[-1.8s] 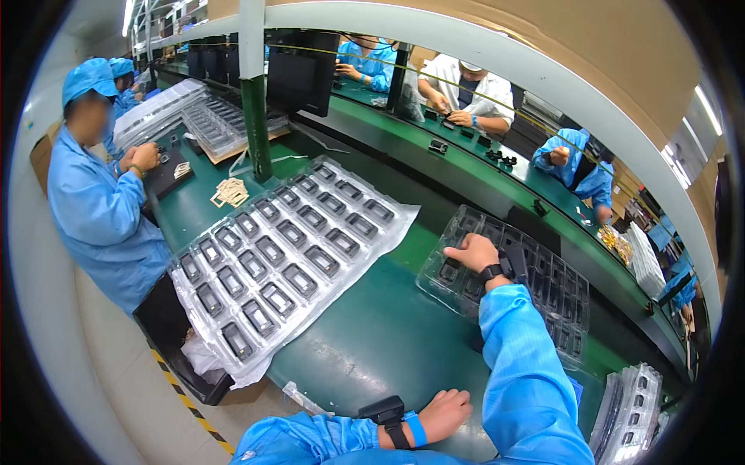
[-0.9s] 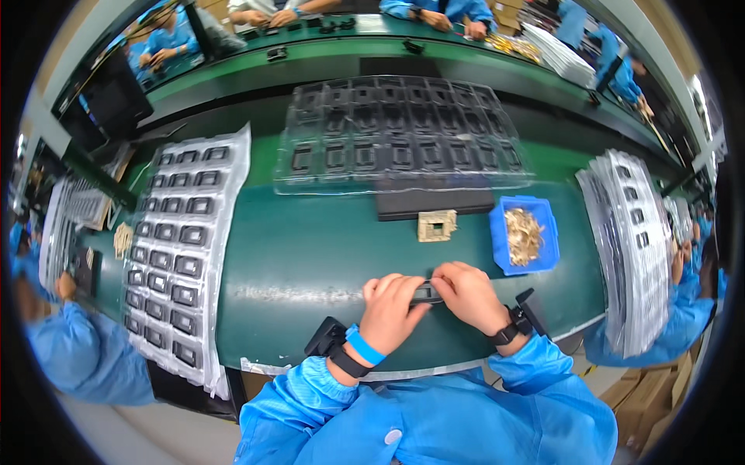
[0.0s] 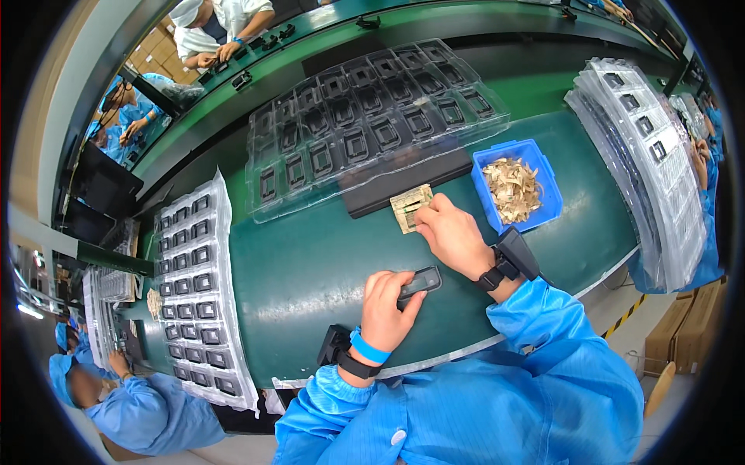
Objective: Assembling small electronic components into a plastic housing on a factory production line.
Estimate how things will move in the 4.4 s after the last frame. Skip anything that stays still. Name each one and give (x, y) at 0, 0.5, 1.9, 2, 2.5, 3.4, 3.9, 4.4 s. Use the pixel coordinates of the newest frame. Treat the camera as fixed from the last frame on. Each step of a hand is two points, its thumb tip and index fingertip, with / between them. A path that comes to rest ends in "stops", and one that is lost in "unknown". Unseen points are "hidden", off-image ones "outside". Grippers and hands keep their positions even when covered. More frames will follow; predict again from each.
black plastic housing: (419, 282) (418, 280) (434, 277) (434, 277) (434, 277) hidden hidden hidden
rectangular adhesive gasket: (413, 212) (420, 229) (425, 245) (427, 245) (459, 248) (501, 229) (528, 217) (470, 245)
left hand: (422, 298)/(411, 280) (403, 275)/(400, 266) (408, 254)/(418, 256) (409, 255)/(418, 257) (437, 259)/(440, 260) (482, 235)/(481, 232) (501, 207)/(491, 216) (450, 246)/(450, 251)
right hand: (423, 232)/(421, 225) (442, 244)/(430, 233) (513, 195)/(511, 188) (518, 192)/(515, 185) (481, 241)/(479, 245) (526, 233)/(530, 227) (545, 229)/(552, 221) (494, 241)/(497, 232)

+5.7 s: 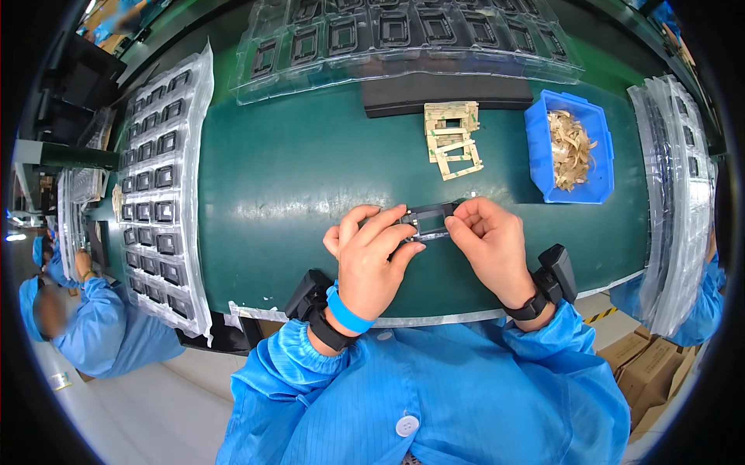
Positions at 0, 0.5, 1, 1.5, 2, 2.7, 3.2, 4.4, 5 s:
left hand: (416, 252)/(409, 236) (416, 252)/(411, 239) (416, 251)/(412, 234) (417, 251)/(413, 236) (415, 251)/(412, 222) (422, 252)/(402, 200) (404, 214)/(406, 192) (411, 209)/(410, 197) (403, 257)/(416, 245)

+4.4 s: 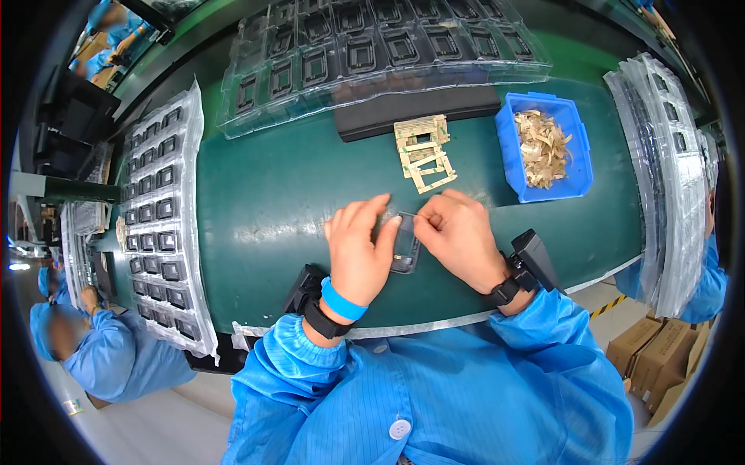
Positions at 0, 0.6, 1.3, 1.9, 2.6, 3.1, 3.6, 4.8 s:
left hand: (393, 223)/(391, 212) (390, 269)/(401, 257) (392, 273)/(406, 257) (391, 273)/(406, 254) (394, 268)/(404, 260) (407, 270)/(389, 225) (410, 268)/(384, 219) (403, 246)/(403, 238)
right hand: (422, 221)/(428, 225) (437, 243)/(435, 235) (407, 240)/(389, 229) (389, 238)/(386, 235) (537, 173)/(540, 172) (485, 234)/(476, 222) (451, 257)/(436, 240) (436, 252)/(443, 253)

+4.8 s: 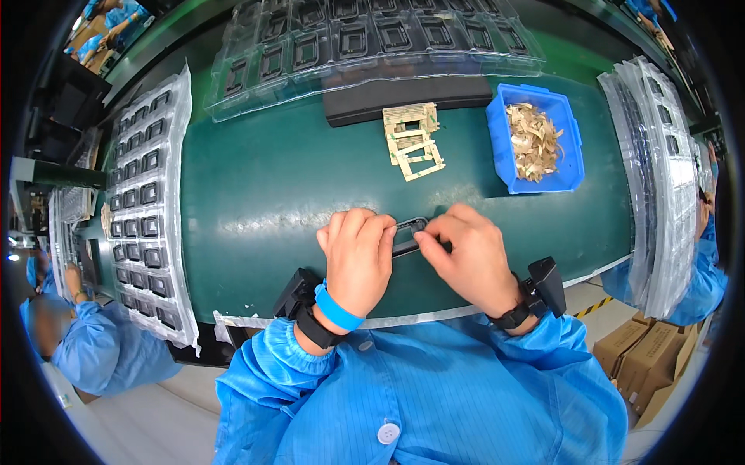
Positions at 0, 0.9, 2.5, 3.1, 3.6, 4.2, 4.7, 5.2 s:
left hand: (390, 236)/(390, 228) (412, 272)/(399, 248) (398, 261)/(365, 200) (400, 263)/(365, 201) (397, 263)/(367, 206) (396, 260)/(367, 205) (393, 260)/(363, 201) (394, 266)/(332, 184)
right hand: (424, 243)/(430, 244) (419, 231)/(432, 226) (461, 237)/(439, 219) (427, 244)/(395, 240) (452, 242)/(423, 234) (409, 235)/(411, 226) (428, 223)/(430, 225) (429, 215)/(430, 221)

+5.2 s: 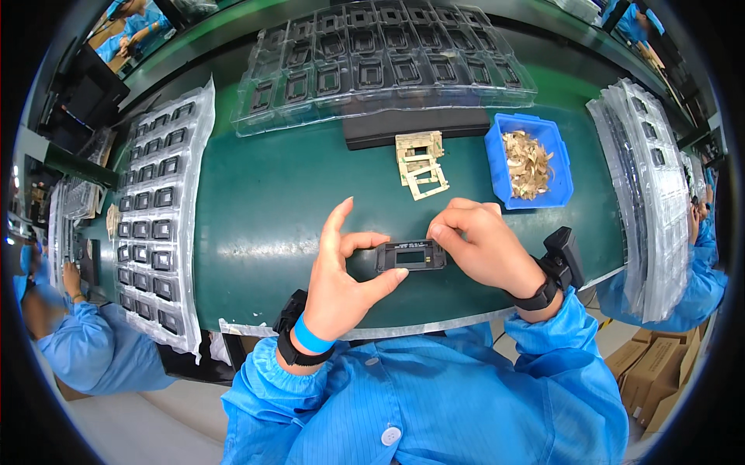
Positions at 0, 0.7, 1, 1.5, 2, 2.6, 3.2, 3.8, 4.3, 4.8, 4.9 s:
black plastic housing: (411, 256) (316, 74) (280, 60) (268, 66) stops
rectangular adhesive gasket: (411, 256) (332, 76) hidden hidden hidden hidden hidden hidden hidden hidden hidden
black plastic housing: (274, 38) (274, 38) (274, 38) (292, 45) (286, 27) (391, 228) (407, 257) (415, 256) stops
rectangular adhesive gasket: (427, 181) (427, 181) hidden hidden hidden hidden (425, 195) (433, 218) (448, 217) (454, 211) (460, 210)
left hand: (401, 281)/(347, 204) (410, 247)/(397, 206) (418, 253)/(412, 218) (429, 262)/(428, 231) (426, 259)/(426, 234) (405, 248)/(367, 200) (410, 267)/(400, 241) (412, 235)/(409, 238) (425, 237)/(423, 240) (426, 222)/(429, 229) (432, 220)/(434, 227)
right hand: (434, 234)/(435, 240) (342, 73)/(353, 77) (299, 59)/(307, 55) (293, 57)/(299, 54) (278, 46)/(300, 31) (408, 214)/(410, 228) (428, 215)/(431, 207) (430, 246)/(435, 237) (438, 245)/(444, 242) (544, 182)/(540, 170) (540, 189)/(537, 176)

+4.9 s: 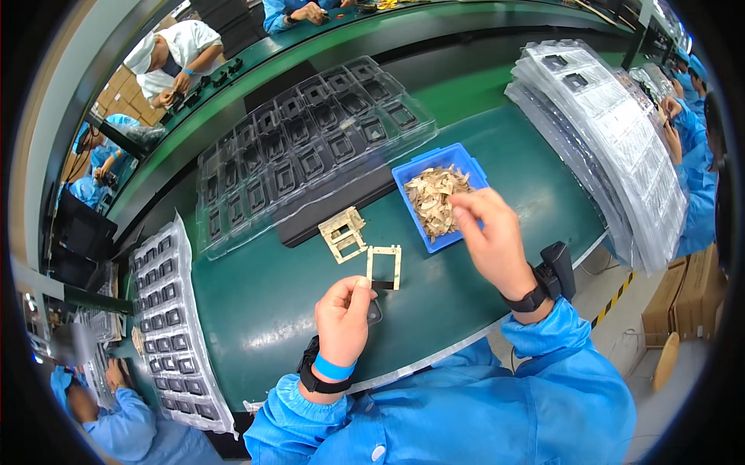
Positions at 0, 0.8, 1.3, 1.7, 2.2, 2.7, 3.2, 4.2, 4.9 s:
rectangular adhesive gasket: (383, 267) (428, 225) (453, 225) (460, 215) (462, 218) (400, 273) (383, 292) (367, 316) (366, 315)
left hand: (366, 283)/(373, 286) (427, 251)/(426, 252) (430, 241)/(425, 239) (419, 225)/(418, 217) (423, 216)/(426, 208) (386, 273)/(389, 274) (355, 328)/(332, 295) (363, 341)/(354, 331) (364, 342)/(357, 332)
right hand: (457, 216)/(451, 204) (443, 259)/(441, 246) (482, 228)/(485, 219) (482, 229)/(486, 221) (482, 233)/(486, 224) (423, 276)/(425, 259) (396, 290)/(399, 288) (380, 311)/(384, 309) (380, 309)/(384, 307)

